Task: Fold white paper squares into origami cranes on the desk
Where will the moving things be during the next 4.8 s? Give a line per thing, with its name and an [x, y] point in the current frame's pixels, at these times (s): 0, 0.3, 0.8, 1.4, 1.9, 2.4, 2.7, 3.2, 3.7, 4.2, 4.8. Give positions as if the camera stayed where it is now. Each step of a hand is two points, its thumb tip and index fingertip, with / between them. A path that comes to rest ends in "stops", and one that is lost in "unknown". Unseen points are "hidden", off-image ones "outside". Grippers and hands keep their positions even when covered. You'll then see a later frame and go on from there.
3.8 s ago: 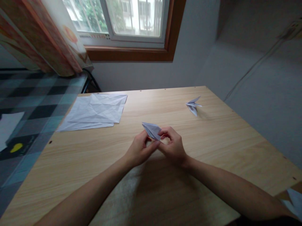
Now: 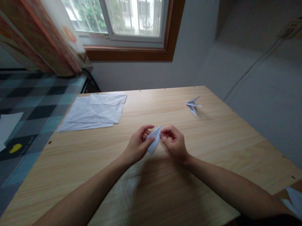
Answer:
white origami crane: [154, 139] [154, 138] [154, 137] [154, 136] [154, 135] [157, 139] [156, 137] [155, 123] [154, 123] [184, 102] [185, 101]
left hand: [156, 138]/[155, 128] [155, 137]/[154, 128] [154, 137]/[154, 131] [150, 135]/[144, 125] [160, 146]/[153, 143] [158, 143]/[154, 150] [152, 136]/[148, 144] [138, 123]/[134, 127] [135, 121]/[132, 126] [133, 120]/[131, 124] [122, 117]/[116, 112]
right hand: [161, 135]/[161, 134] [159, 135]/[161, 135] [159, 134]/[162, 134] [158, 134]/[162, 140] [156, 149]/[157, 142] [156, 151]/[161, 142] [161, 134]/[163, 136] [173, 121]/[176, 120] [172, 121]/[176, 119] [187, 113]/[190, 109] [186, 113]/[193, 104]

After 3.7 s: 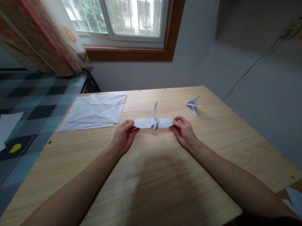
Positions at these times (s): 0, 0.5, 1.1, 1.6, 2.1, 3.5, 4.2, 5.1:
white origami crane: [154, 123] [184, 102] stops
creased white paper square: [106, 108] [106, 108] [106, 108] [108, 109] [109, 109] [161, 141] [159, 135] [160, 120]
left hand: [136, 121]/[132, 126] [134, 119]/[131, 124] [122, 117]/[116, 112] [121, 122]/[116, 125] [116, 122]/[115, 123] [156, 152]/[151, 129] [153, 146]/[145, 126] [144, 134]/[127, 110]
right hand: [172, 121]/[176, 120] [187, 113]/[190, 109] [186, 113]/[193, 104] [188, 114]/[195, 106] [188, 114]/[194, 108] [163, 140]/[165, 122] [186, 112]/[186, 114] [177, 130]/[174, 130]

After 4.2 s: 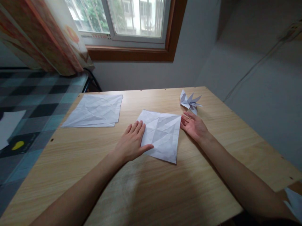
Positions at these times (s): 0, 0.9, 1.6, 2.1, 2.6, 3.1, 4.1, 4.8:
creased white paper square: [159, 134] [161, 119] [163, 129] [158, 126] [157, 131] [157, 135] [152, 132] [150, 129]
left hand: [153, 145]/[146, 125] [144, 133]/[128, 109] [139, 136]/[145, 133] [137, 128]/[136, 120] [148, 141]/[154, 133] [150, 139]/[153, 128] [154, 147]/[154, 140] [152, 142]/[149, 143]
right hand: [187, 112]/[186, 114] [177, 129]/[174, 129] [176, 134]/[170, 130] [172, 127]/[174, 129] [164, 135]/[161, 122] [158, 143]/[155, 128] [166, 147]/[159, 144] [158, 155]/[152, 145]

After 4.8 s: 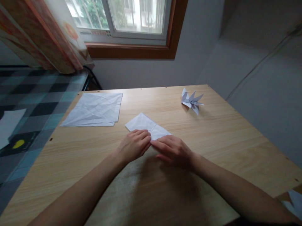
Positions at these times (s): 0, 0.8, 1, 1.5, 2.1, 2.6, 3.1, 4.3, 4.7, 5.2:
creased white paper square: [149, 129] [147, 129] [146, 128] [148, 124] [151, 135] [153, 135] [152, 132] [159, 132] stops
left hand: [152, 142]/[149, 143] [153, 145]/[156, 131] [156, 149]/[155, 130] [149, 131]/[148, 134] [147, 130]/[145, 122] [147, 138]/[151, 128] [148, 137]/[151, 123] [150, 137]/[155, 134] [156, 134]/[157, 139] [143, 125]/[143, 134]
right hand: [157, 156]/[151, 146] [162, 142]/[157, 139] [167, 140]/[165, 142] [170, 143]/[167, 139] [162, 146]/[155, 145] [164, 143]/[163, 144] [163, 133]/[159, 126] [173, 130]/[176, 117] [160, 135]/[161, 138] [161, 133]/[165, 138]

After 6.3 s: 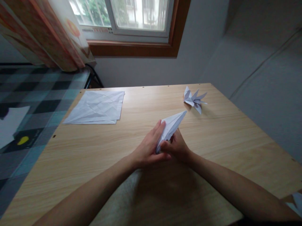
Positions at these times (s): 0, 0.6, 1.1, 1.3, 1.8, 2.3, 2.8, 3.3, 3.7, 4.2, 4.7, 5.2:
creased white paper square: [169, 129] [166, 129] [162, 137] [161, 134] [158, 138] [160, 136] [158, 129] [158, 129] [157, 132] [159, 133] stops
left hand: [170, 159]/[165, 122] [167, 150]/[159, 119] [155, 134]/[155, 117] [146, 133]/[157, 130] [157, 143]/[159, 140] [155, 146]/[157, 135] [155, 142]/[153, 135] [152, 142]/[154, 135] [151, 133]/[148, 136] [152, 140]/[155, 137] [154, 146]/[158, 134] [158, 149]/[159, 135]
right hand: [160, 144]/[158, 130] [162, 137]/[164, 124] [169, 130]/[164, 124] [173, 130]/[164, 130] [152, 149]/[151, 124] [160, 151]/[159, 125] [165, 142]/[161, 136] [165, 138]/[167, 140] [164, 138]/[163, 138] [161, 147]/[157, 146] [176, 133]/[165, 128] [165, 131]/[163, 127]

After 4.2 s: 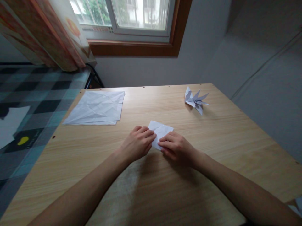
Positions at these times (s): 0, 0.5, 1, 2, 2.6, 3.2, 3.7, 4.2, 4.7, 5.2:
left hand: [153, 141]/[156, 139] [155, 147]/[159, 135] [158, 151]/[160, 136] [158, 152]/[160, 136] [157, 155]/[161, 137] [151, 135]/[154, 137] [154, 142]/[158, 141] [158, 146]/[151, 144] [158, 144]/[153, 142] [159, 150]/[151, 146]
right hand: [162, 148]/[158, 148] [177, 134]/[166, 130] [165, 132]/[164, 128] [170, 134]/[166, 134] [166, 133]/[168, 121] [173, 138]/[169, 140] [161, 141]/[161, 146] [169, 137]/[164, 138] [166, 141]/[163, 140] [164, 146]/[167, 143]

